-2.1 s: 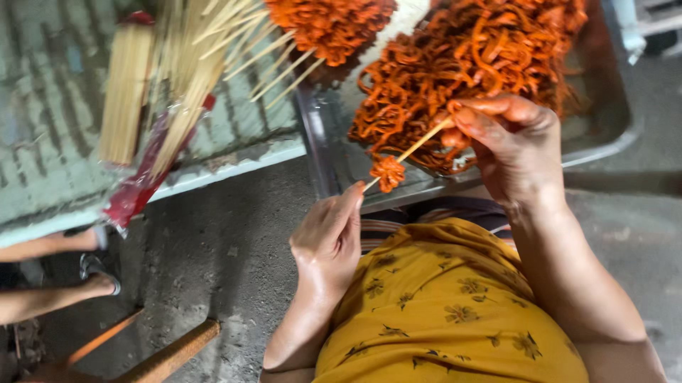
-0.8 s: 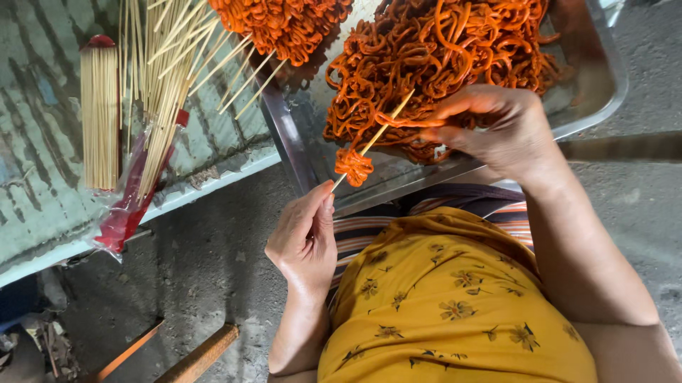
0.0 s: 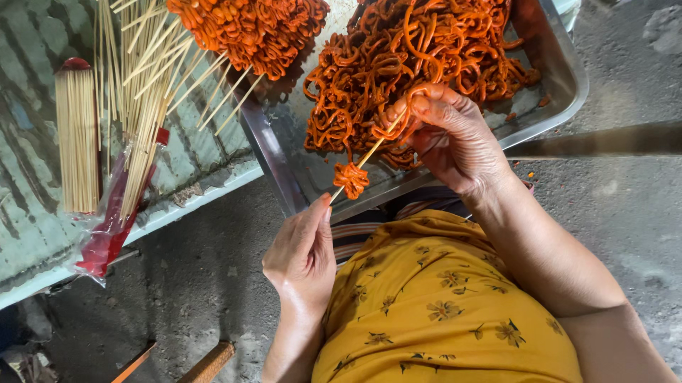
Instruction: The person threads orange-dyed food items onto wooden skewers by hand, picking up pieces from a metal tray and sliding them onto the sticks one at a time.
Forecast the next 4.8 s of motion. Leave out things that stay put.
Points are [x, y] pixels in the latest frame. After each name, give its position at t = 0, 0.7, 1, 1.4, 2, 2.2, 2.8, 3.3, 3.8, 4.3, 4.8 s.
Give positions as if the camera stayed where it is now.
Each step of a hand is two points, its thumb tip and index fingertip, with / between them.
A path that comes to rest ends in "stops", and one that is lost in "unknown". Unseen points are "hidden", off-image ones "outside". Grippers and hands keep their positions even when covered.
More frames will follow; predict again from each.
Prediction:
wooden skewer with orange food: [369, 154] [356, 150] [361, 152] [360, 154] [368, 148] [364, 147] [363, 149] stops
orange food strand: [396, 122] [386, 117] [392, 120] [384, 118] [383, 128] stops
left hand: [330, 211]/[323, 198] [317, 207]/[308, 193] [322, 204]/[314, 193] [320, 214]/[314, 202] [326, 204]/[320, 193] [322, 204]/[316, 193] [317, 206]/[312, 196] [320, 208]/[312, 195] [316, 214]/[311, 201] [317, 204]/[310, 192] [312, 203]/[307, 192]
right hand: [424, 105]/[415, 100] [423, 106]/[405, 88] [421, 101]/[413, 93] [407, 113]/[409, 96] [402, 125]/[399, 110] [398, 151]/[388, 109] [430, 98]/[432, 88] [419, 108]/[413, 99] [416, 108]/[413, 95] [414, 103]/[412, 94] [416, 104]/[412, 100]

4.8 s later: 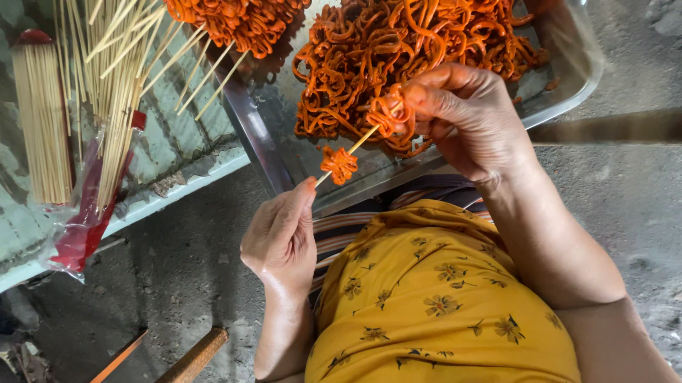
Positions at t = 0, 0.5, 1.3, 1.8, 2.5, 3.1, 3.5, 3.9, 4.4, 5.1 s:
wooden skewer with orange food: [361, 141] [360, 139] [345, 133] [361, 145] [362, 144] [360, 140] [362, 140] [364, 143] [373, 138] [347, 132]
orange food strand: [391, 115] [390, 115] [366, 109] [385, 117] [387, 117] [389, 108] [392, 111] [392, 116] [389, 118] [366, 109]
left hand: [311, 196]/[306, 184] [312, 190]/[305, 178] [302, 191]/[298, 180] [314, 197]/[309, 187] [316, 200]/[310, 188] [317, 194]/[311, 182] [317, 195]/[310, 182] [317, 194]/[309, 185] [330, 200]/[321, 188] [304, 195]/[296, 185]
right hand: [423, 91]/[419, 86] [416, 98]/[407, 90] [437, 111]/[441, 97] [435, 87]/[432, 81] [431, 97]/[432, 78] [426, 82]/[415, 70] [425, 89]/[419, 75] [420, 103]/[418, 87] [407, 107]/[411, 89] [414, 127]/[411, 90]

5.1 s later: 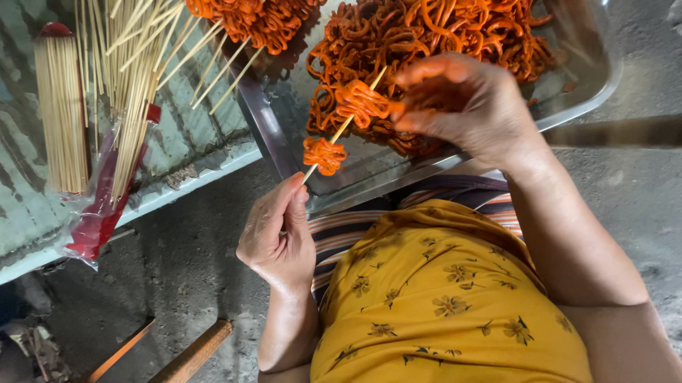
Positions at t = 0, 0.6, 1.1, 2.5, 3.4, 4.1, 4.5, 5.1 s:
wooden skewer with orange food: [344, 126] [353, 134] [359, 137] [360, 135] [367, 134] [358, 122] [367, 131] [368, 132]
orange food strand: [363, 103] [375, 112] [384, 111] [389, 107] [393, 109] [380, 99] [391, 106] [392, 106]
left hand: [302, 189]/[294, 179] [307, 191]/[300, 182] [314, 191]/[307, 182] [316, 185]/[309, 175] [320, 183]/[313, 173] [313, 182]/[306, 170] [319, 184]/[313, 174] [321, 184]/[315, 175]
right hand: [412, 121]/[409, 83] [446, 80]/[443, 66] [426, 83]/[415, 72] [421, 82]/[411, 66] [419, 83]/[408, 73] [415, 122]/[411, 98] [457, 72]/[460, 66] [435, 77]/[427, 68]

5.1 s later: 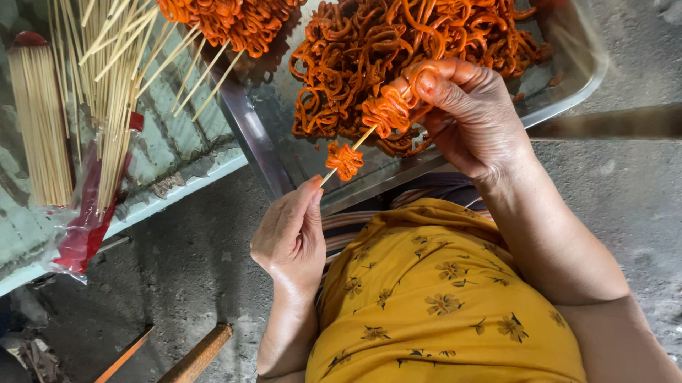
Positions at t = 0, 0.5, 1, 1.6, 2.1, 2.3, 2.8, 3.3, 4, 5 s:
wooden skewer with orange food: [364, 136] [357, 132] [364, 133] [369, 139] [374, 139] [377, 132] [382, 136] [376, 136] [367, 125] [376, 131]
orange food strand: [388, 110] [380, 106] [391, 106] [397, 113] [396, 117] [400, 104] [402, 107] [391, 120] [377, 109] [389, 113]
left hand: [319, 190]/[312, 181] [312, 189]/[304, 178] [317, 190]/[311, 180] [318, 190]/[312, 178] [327, 195]/[321, 184] [331, 187]/[325, 179] [339, 187]/[333, 179] [338, 188]/[332, 176] [326, 185]/[321, 174] [332, 189]/[328, 179]
right hand: [431, 79]/[423, 70] [428, 89]/[413, 75] [437, 76]/[422, 74] [432, 86]/[418, 86] [418, 94]/[414, 88] [408, 115]/[407, 88] [394, 125]/[387, 106] [420, 94]/[413, 85] [430, 113]/[398, 136] [439, 85]/[436, 74]

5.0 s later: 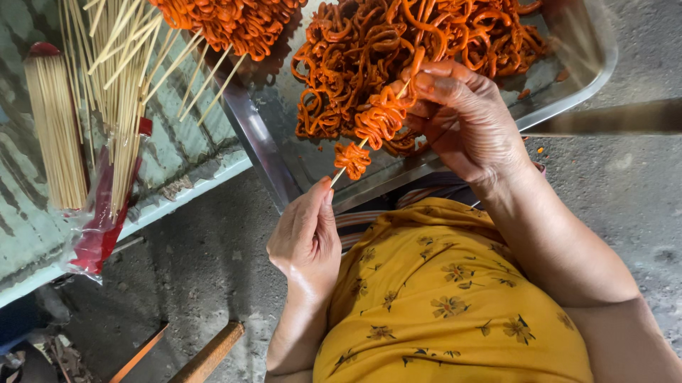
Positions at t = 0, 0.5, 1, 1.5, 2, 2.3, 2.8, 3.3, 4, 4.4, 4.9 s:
wooden skewer with orange food: [372, 132] [370, 133] [364, 136] [379, 137] [377, 132] [381, 129] [380, 120] [383, 115] [390, 112] [400, 100] [394, 99]
orange food strand: [385, 114] [384, 116] [378, 121] [392, 123] [385, 121] [382, 123] [379, 119] [392, 103] [399, 97] [407, 85] [410, 80]
left hand: [329, 191]/[324, 182] [328, 192]/[322, 182] [325, 195]/[317, 184] [329, 192]/[323, 181] [333, 188]/[327, 176] [337, 190]/[333, 176] [337, 183]/[330, 172] [330, 189]/[326, 179] [338, 188]/[332, 177] [348, 184]/[340, 174] [345, 179]/[335, 168]
right hand: [434, 84]/[431, 73] [429, 88]/[430, 71] [421, 102]/[424, 86] [429, 102]/[429, 90] [411, 100]/[404, 91] [408, 109]/[399, 99] [370, 151]/[357, 106] [377, 129]/[370, 101] [384, 121]/[375, 95] [377, 137]/[369, 104] [371, 154]/[360, 93]

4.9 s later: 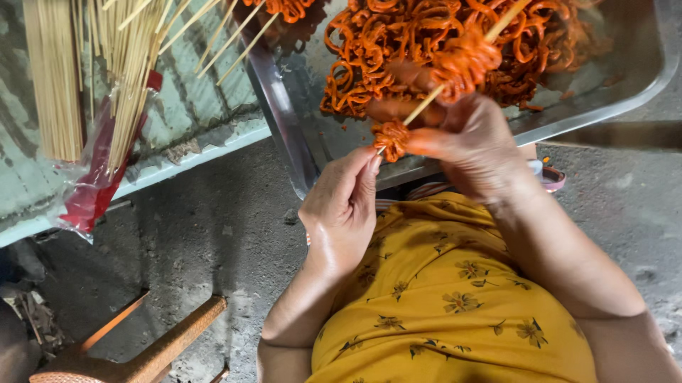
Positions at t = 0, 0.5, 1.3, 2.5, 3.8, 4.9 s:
wooden skewer with orange food: [445, 83] [435, 86] [428, 80] [420, 69] [355, 58] [362, 56]
orange food strand: [465, 66] [439, 80] [401, 109] [392, 104] [346, 94] [349, 94]
left hand: [377, 162]/[370, 149] [366, 163]/[361, 150] [361, 160]/[355, 149] [355, 156]/[351, 149] [328, 154]/[325, 145] [332, 152]/[330, 138]
right hand: [414, 138]/[406, 74] [468, 61]/[462, 61] [400, 123]/[399, 93] [378, 138]/[375, 111] [493, 37]/[508, 21] unknown

